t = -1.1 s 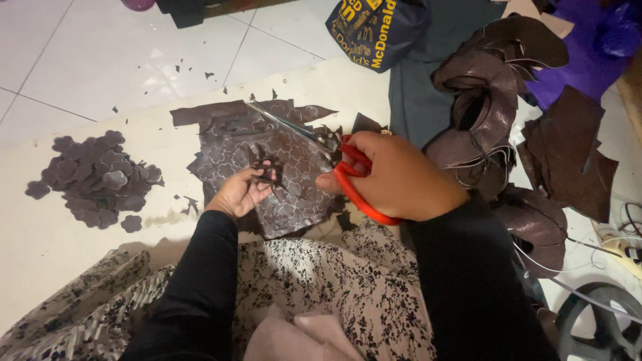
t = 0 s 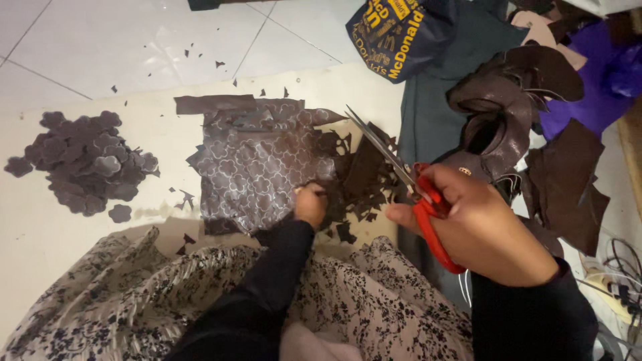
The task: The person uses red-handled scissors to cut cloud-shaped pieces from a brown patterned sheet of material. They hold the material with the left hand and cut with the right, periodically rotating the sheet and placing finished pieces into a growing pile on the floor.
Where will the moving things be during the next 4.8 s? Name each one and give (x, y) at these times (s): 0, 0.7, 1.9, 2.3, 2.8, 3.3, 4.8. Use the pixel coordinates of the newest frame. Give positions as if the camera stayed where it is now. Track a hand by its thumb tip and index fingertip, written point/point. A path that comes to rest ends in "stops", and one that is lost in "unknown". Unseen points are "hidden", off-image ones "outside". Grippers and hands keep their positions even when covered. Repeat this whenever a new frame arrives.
red-handled scissors: (413, 185) (384, 174) (362, 164) (383, 111) (475, 81) (493, 80) (496, 90)
brown flower-patterned leather sheet: (266, 180) (269, 185) (304, 182) (299, 127) (315, 123) (308, 141) (329, 56)
left hand: (331, 196)/(325, 176) (271, 204)/(241, 179) (289, 159)/(284, 157) (256, 106)/(289, 92) (223, 80)/(248, 47) (235, 106)/(253, 89) (209, 61)/(237, 53)
right hand: (386, 209)/(416, 198) (362, 206)/(389, 196) (343, 190)/(374, 176) (361, 125)/(376, 122) (422, 92)/(446, 94) (434, 87)/(455, 96) (424, 104)/(459, 105)

